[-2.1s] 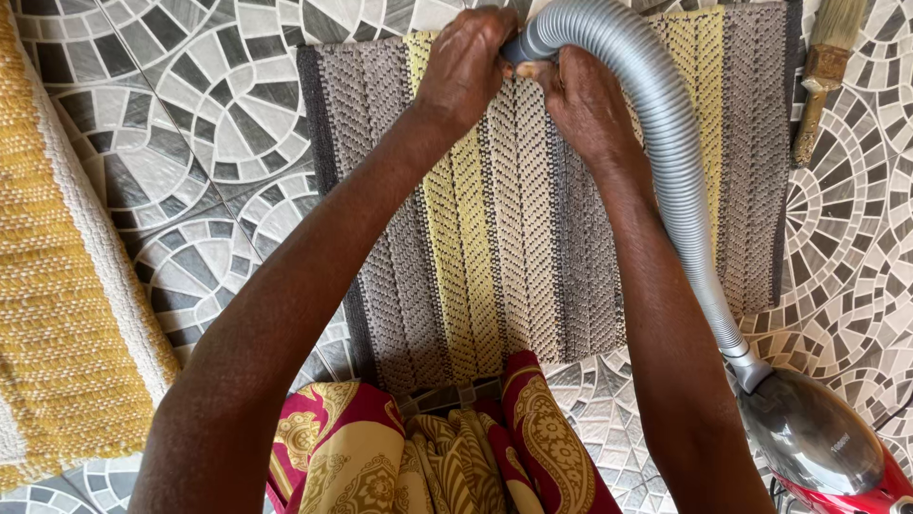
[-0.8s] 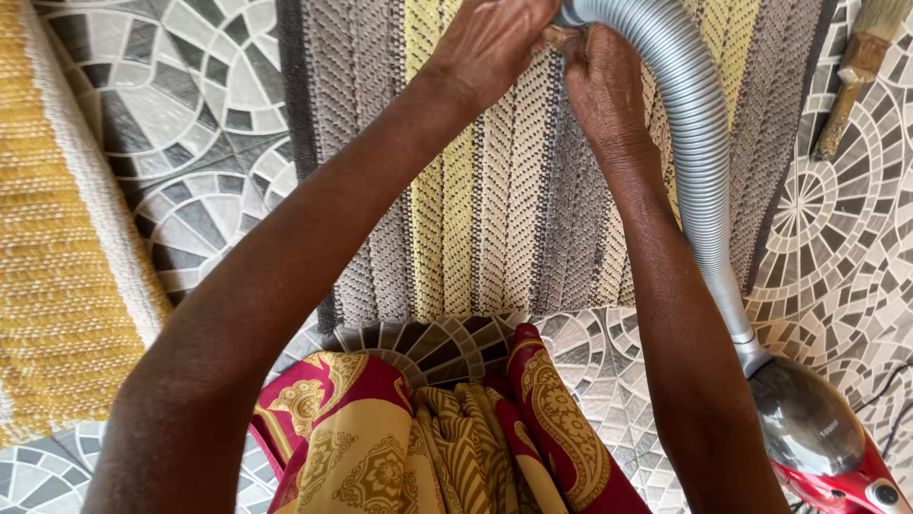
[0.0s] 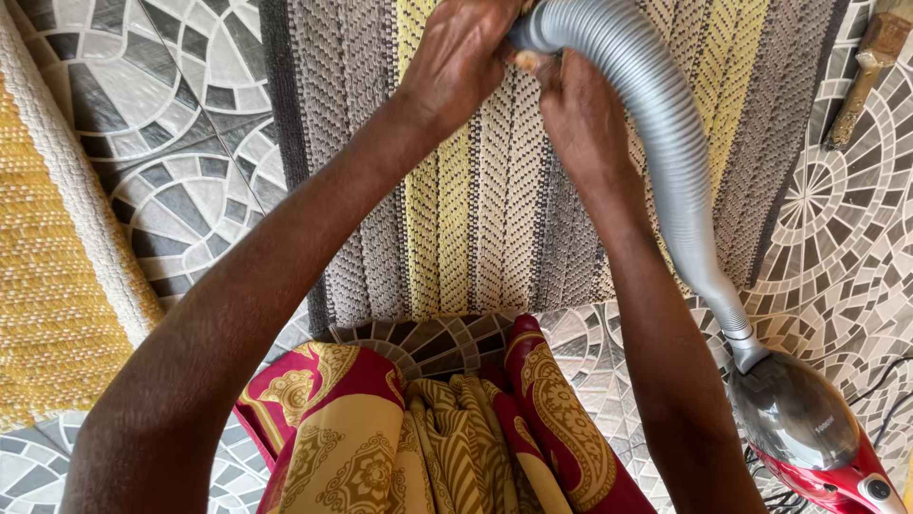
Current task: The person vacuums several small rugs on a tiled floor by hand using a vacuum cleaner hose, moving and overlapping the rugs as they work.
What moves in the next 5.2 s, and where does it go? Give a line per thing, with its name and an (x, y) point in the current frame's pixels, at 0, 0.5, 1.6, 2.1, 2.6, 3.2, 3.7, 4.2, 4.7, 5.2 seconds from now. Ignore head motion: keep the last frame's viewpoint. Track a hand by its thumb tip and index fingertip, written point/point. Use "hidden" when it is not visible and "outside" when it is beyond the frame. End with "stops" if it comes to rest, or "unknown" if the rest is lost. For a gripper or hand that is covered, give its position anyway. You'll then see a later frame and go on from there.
grey ribbed vacuum hose: (665, 114) (659, 143) (686, 138) (745, 143) (664, 146) (689, 156) (707, 162) (714, 199) (700, 207) (702, 203)
left hand: (507, 29)/outside (484, 77)/(515, 51) (488, 104)/(528, 64) (466, 94)/(491, 56) (489, 91)/(503, 76) (474, 117)/(521, 76) (498, 118)/(519, 84) (497, 135)/(500, 123) (557, 448)/(526, 435) outside/(460, 510)
right hand: (541, 69)/(556, 66) (539, 110)/(549, 100) (530, 124)/(543, 114) (544, 129)/(562, 103) (525, 111)/(538, 96) (423, 373)/(411, 329) (512, 245)/(517, 229) (538, 127)/(558, 111) (550, 159)/(568, 135) (552, 154)/(575, 124)

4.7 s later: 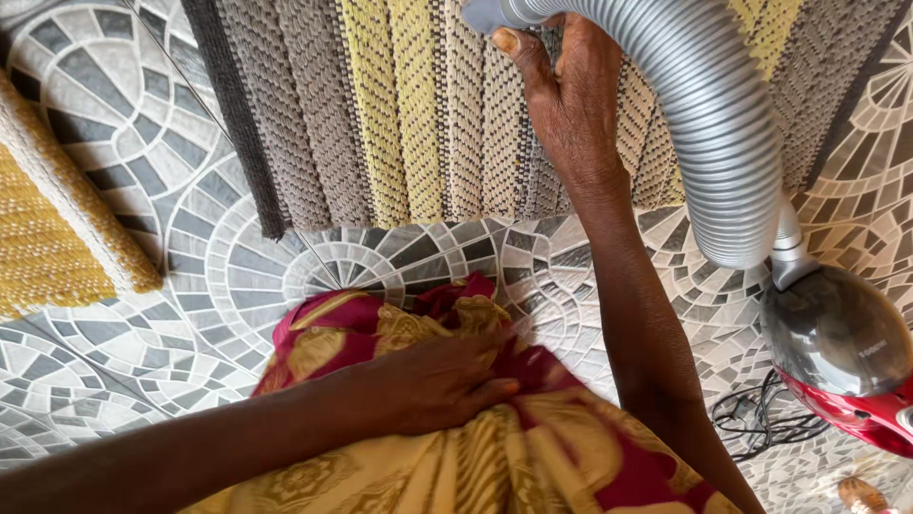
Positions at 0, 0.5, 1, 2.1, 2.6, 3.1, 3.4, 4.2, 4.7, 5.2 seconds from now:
grey ribbed vacuum hose: (709, 93) (714, 87) (654, 101) (749, 23) (696, 36) (647, 49) (677, 33) (643, 82) (662, 66) (628, 116)
left hand: (519, 393)/(497, 377) (440, 476)/(452, 442) (470, 374)/(488, 355) unknown
right hand: (502, 47)/(534, 12) (505, 41)/outside (491, 56)/(523, 23) outside unknown

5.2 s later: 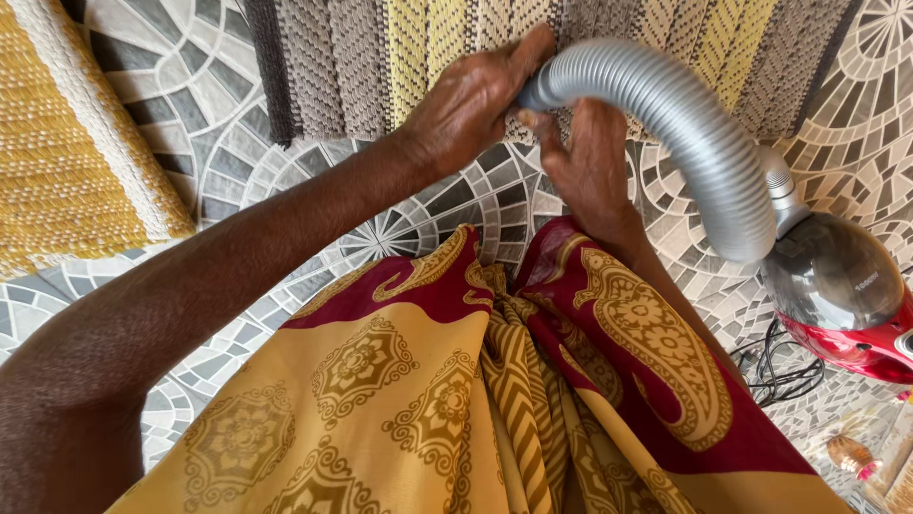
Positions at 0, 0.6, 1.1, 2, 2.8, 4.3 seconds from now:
grey ribbed vacuum hose: (688, 128) (678, 134) (632, 232) outside outside outside
left hand: (506, 73)/(551, 27) (495, 94)/(530, 47) (466, 95)/(510, 56) outside outside outside
right hand: (528, 112)/(554, 91) (519, 119)/(537, 101) (588, 343)/(560, 278) outside/(644, 7) outside outside

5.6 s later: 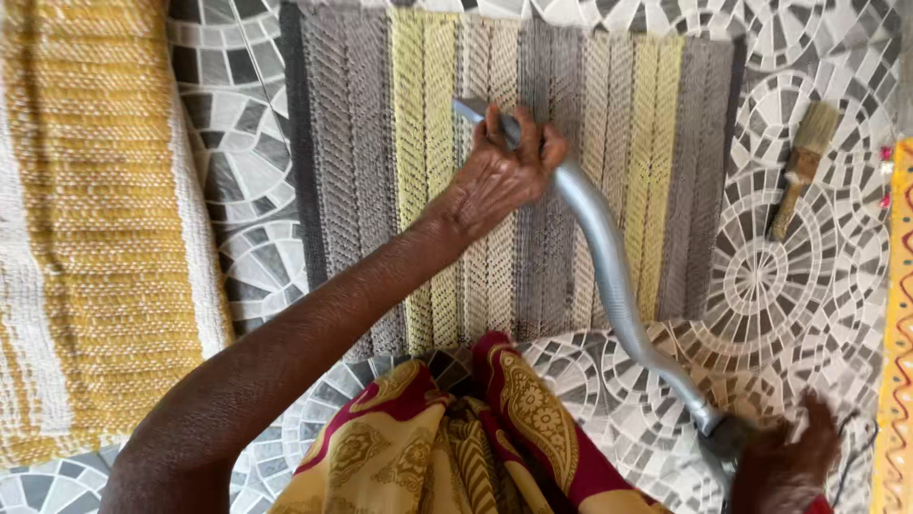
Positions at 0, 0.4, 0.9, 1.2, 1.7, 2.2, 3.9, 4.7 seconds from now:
grey ribbed vacuum hose: (611, 264) (613, 294) (606, 209) (595, 190) (573, 187) (570, 173) (579, 153) (593, 152)
red and black vacuum cleaner: (745, 460) outside (735, 475) (723, 485) (709, 423) stops
left hand: (530, 131)/(541, 123) (517, 149)/(541, 135) (460, 94)/(474, 70) (489, 89)/(478, 54) (479, 101)/(482, 43) (435, 75)/(451, 41) (430, 105)/(434, 101) (450, 117)/(456, 102)
right hand: (722, 406)/(765, 395) (563, 339)/(583, 319) (541, 312)/(554, 292) (554, 321)/(564, 298) (451, 126)/(488, 77) (453, 89)/(463, 82) (446, 99)/(460, 98) (459, 119)/(485, 98)

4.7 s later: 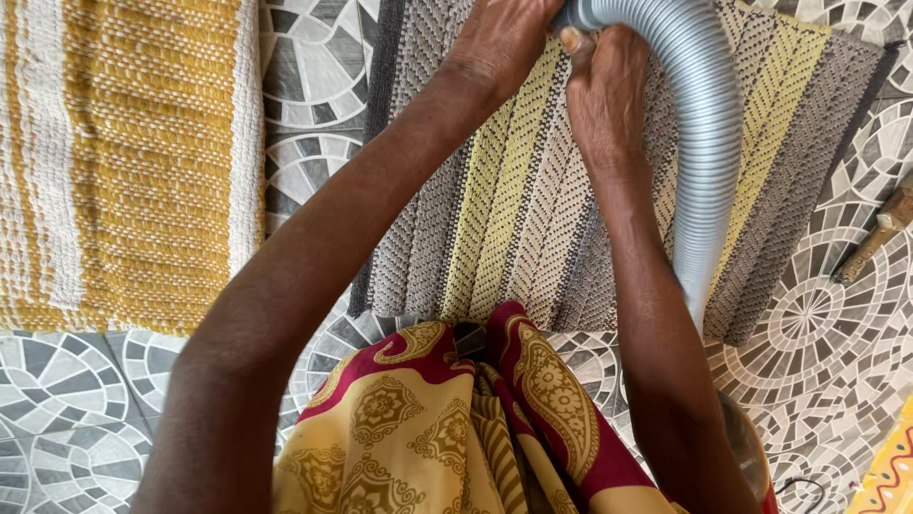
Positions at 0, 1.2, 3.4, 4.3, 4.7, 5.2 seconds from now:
grey ribbed vacuum hose: (706, 121) (700, 140) (698, 149) (635, 217) (635, 222) (644, 209)
left hand: (537, 19)/(553, 1) (509, 66)/(519, 62) unknown
right hand: (568, 26)/(598, 7) (562, 83)/(572, 72) (551, 112)/(575, 95) (527, 148)/(559, 129) (527, 163)/(556, 147) (531, 164)/(554, 158)

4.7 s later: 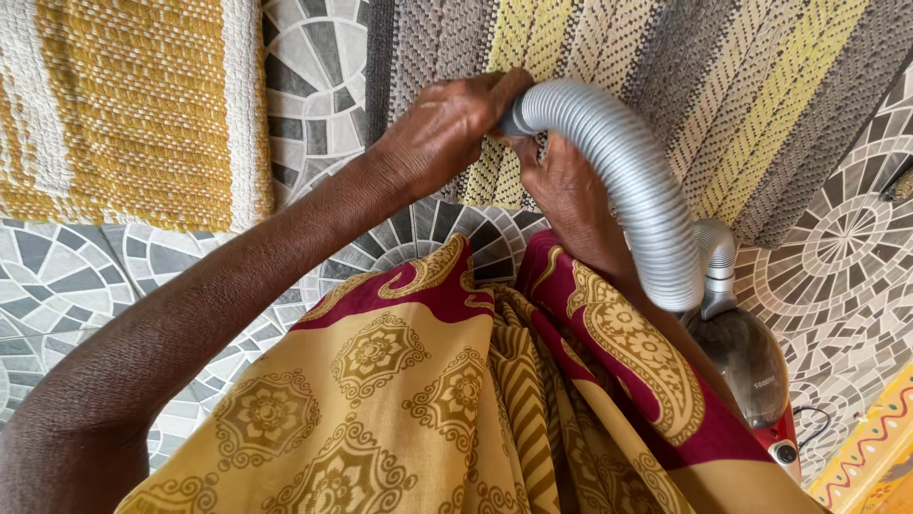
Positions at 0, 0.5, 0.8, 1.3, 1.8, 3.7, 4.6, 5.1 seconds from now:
grey ribbed vacuum hose: (635, 174) (644, 159) (673, 141) (660, 165) (655, 156) (735, 99) (681, 130) (688, 137)
grey and yellow striped rug: (616, 74) (616, 74) (616, 74) (616, 74) (616, 74) (610, 65) (636, 40) (636, 40)
left hand: (506, 93)/(523, 81) (486, 99)/(529, 80) (529, 97)/(547, 73) (507, 117)/(535, 97) (492, 105)/(524, 94) (566, 24)/outside (494, 95)/(530, 47) (516, 81)/(546, 68)
right hand: (519, 119)/(549, 100) (524, 119)/(548, 113) (533, 117)/(563, 88) (532, 129)/(559, 109) (539, 154)/(550, 132) (650, 138)/(693, 112) (529, 107)/(553, 74) (535, 118)/(563, 109)

